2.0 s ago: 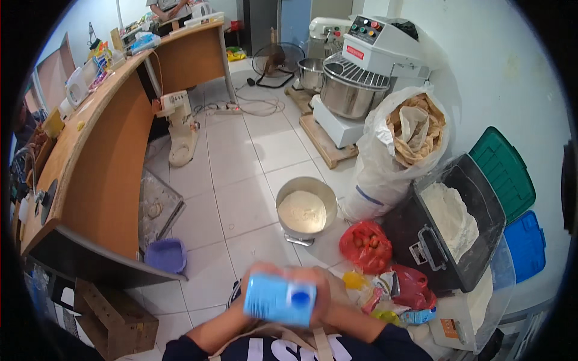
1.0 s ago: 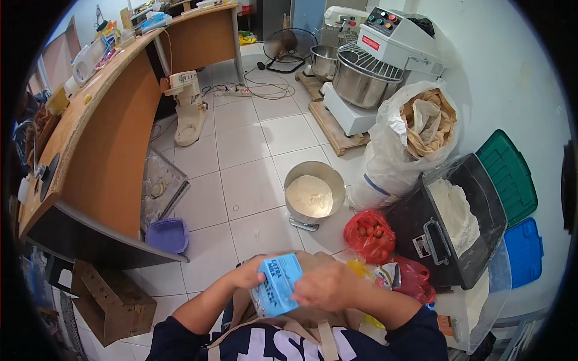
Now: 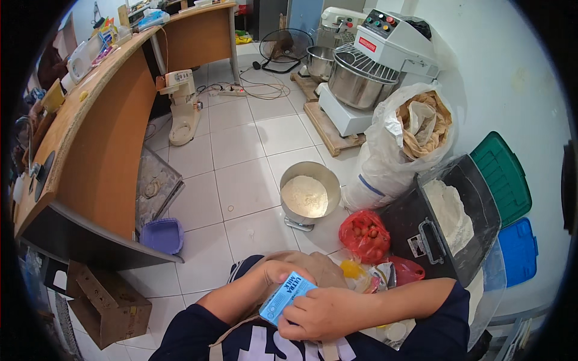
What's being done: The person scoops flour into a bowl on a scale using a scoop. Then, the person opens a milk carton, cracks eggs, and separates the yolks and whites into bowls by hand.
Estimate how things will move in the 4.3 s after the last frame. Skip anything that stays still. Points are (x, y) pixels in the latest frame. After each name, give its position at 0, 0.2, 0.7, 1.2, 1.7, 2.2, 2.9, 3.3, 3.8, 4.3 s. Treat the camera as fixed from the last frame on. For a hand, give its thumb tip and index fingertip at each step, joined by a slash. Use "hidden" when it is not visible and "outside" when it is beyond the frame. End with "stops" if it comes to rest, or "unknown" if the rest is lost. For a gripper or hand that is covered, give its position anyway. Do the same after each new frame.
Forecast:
blue Ultra Milk carton: (285, 297) (280, 295) (270, 259) (279, 215) (280, 212) (279, 214) (278, 209) (279, 209) (280, 216) (282, 206)
blue screw cap: hidden (285, 315) (319, 256) hidden hidden hidden hidden hidden hidden hidden
left hand: (280, 278)/(311, 297) (271, 277)/(305, 294) (245, 253)/(275, 245) (262, 202)/(274, 197) (278, 187)/(280, 196) (279, 189)/(279, 199) (274, 187)/(279, 192) (275, 186)/(279, 192) (279, 191)/(279, 200) (275, 185)/(280, 189)
right hand: (304, 330)/(292, 326) (297, 336)/(291, 333) (312, 260)/(313, 253) (272, 246)/(287, 232) (272, 234)/(277, 232) (272, 235)/(274, 235) (275, 235)/(282, 229) (276, 233)/(281, 227) (275, 236)/(278, 236) (279, 232)/(287, 223)

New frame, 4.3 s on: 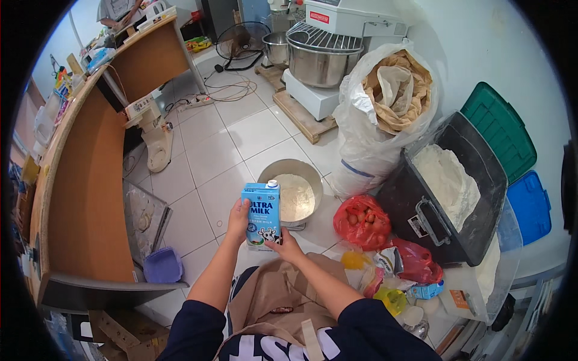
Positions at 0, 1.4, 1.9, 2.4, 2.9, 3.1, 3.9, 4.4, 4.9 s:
blue Ultra Milk carton: (262, 216) (234, 240) (233, 265) (248, 267) (237, 259) (238, 251) (242, 258) (247, 223) (251, 217)
blue screw cap: hidden hidden (298, 249) (262, 267) (251, 258) (278, 256) (331, 248) (347, 245) (353, 243)
left hand: (247, 198)/(254, 200) (205, 249)/(220, 229) (206, 279)/(218, 243) (221, 275)/(238, 234) (201, 264)/(229, 224) (202, 259)/(228, 218) (197, 242)/(235, 214) (227, 203)/(241, 203) (245, 191)/(250, 199)
right hand: (266, 242)/(274, 230) (329, 255)/(327, 249) (298, 255)/(292, 246) (277, 273)/(256, 270) (256, 265)/(246, 255) (244, 250)/(249, 229) (249, 263)/(242, 269) (342, 249)/(345, 247) (358, 251)/(362, 249)

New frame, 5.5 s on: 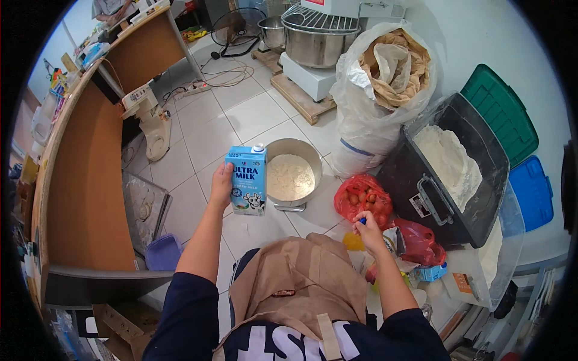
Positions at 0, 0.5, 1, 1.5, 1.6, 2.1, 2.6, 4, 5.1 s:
blue Ultra Milk carton: (247, 180) (249, 185) (249, 187) (242, 185) (244, 197) (253, 247) (252, 259) (285, 227) (329, 163)
blue screw cap: (363, 220) (364, 223) (364, 219) (353, 198) (338, 195) (245, 272) (234, 327) (309, 227) (335, 160)
left hand: (231, 162)/(239, 163) (240, 161)/(244, 165) (241, 167)/(243, 171) (213, 173)/(231, 164) (211, 188)/(232, 173) (227, 240)/(254, 207) (212, 244)/(263, 208) (260, 226)/(280, 184) (260, 268)/(250, 256)
right hand: (356, 224)/(358, 218) (357, 225)/(358, 219) (357, 221)/(358, 217) (349, 200)/(349, 189) (338, 195)/(338, 179) (292, 241)/(268, 235) (291, 266)/(265, 274) (290, 239)/(300, 196) (332, 170)/(339, 155)

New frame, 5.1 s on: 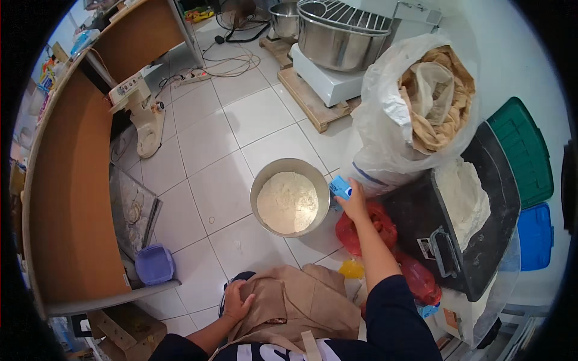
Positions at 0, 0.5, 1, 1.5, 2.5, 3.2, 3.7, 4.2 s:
large white sack with brown paper lining: (416, 116) (414, 123) (406, 109) (410, 106) stops
brown egg: hidden hidden hidden hidden hidden (360, 232) (306, 222) (285, 192)
right hand: (342, 195)/(353, 179) (368, 187)/(374, 191) (366, 162)/(369, 164) (367, 229)/(368, 225) (357, 238)/(351, 231) (362, 238)/(361, 226) (312, 232)/(310, 210) (319, 191)/(315, 185)

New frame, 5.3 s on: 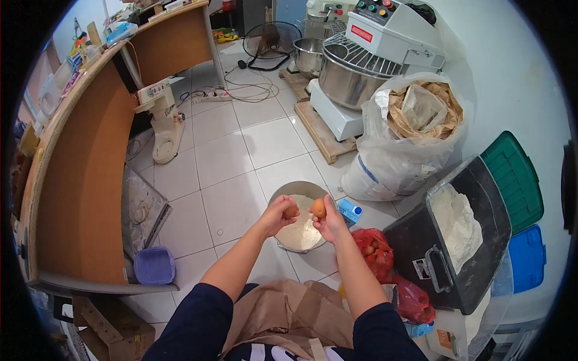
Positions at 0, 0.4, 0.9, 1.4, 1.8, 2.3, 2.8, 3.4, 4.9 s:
brown egg: (318, 208) (309, 206) (311, 206) (308, 204) (305, 206) (310, 194) (317, 239) (425, 312) hidden
brown egg: (294, 212) (295, 223) (294, 220) hidden hidden hidden (284, 234) (244, 255) (340, 268)
left hand: (298, 204)/(295, 204) (311, 211)/(311, 202) (310, 211)/(309, 203) (305, 209)/(304, 200) (299, 211)/(303, 200) (302, 202)/(307, 185) (297, 228)/(296, 212) (246, 240)/(246, 227) (267, 292)/(257, 270)
right hand: (328, 195)/(317, 203) (311, 203)/(310, 204) (308, 210)/(312, 200) (309, 210)/(310, 198) (311, 213)/(309, 199) (312, 206)/(314, 186) (324, 246)/(322, 233) (426, 312)/(430, 307) (328, 268)/(331, 262)

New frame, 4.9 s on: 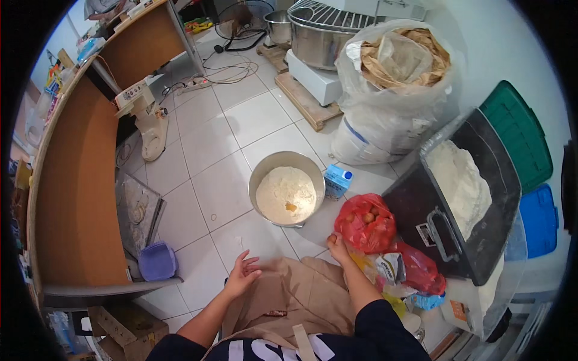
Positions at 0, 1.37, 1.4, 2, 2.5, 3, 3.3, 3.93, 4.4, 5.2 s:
brown egg: (332, 239) (269, 258) (265, 262) (254, 264) (242, 243) (252, 229) (257, 226) (276, 186) (209, 125) (129, 58)
left hand: (255, 276)/(243, 255) (223, 267)/(213, 246) (221, 271)/(211, 250) (173, 272)/(136, 239) (204, 255)/(187, 221) (250, 241)/(251, 218) (254, 237)/(253, 216) (129, 121)/(123, 113) (113, 133)/(109, 119) (116, 20)/(116, 28)
right hand: (319, 242)/(322, 234) (275, 246)/(263, 244) (270, 254)/(259, 250) (258, 267)/(253, 254) (248, 248)/(242, 231) (258, 231)/(258, 213) (262, 229)/(260, 211) (272, 192)/(271, 179) (195, 142)/(201, 125) (116, 76)/(128, 60)

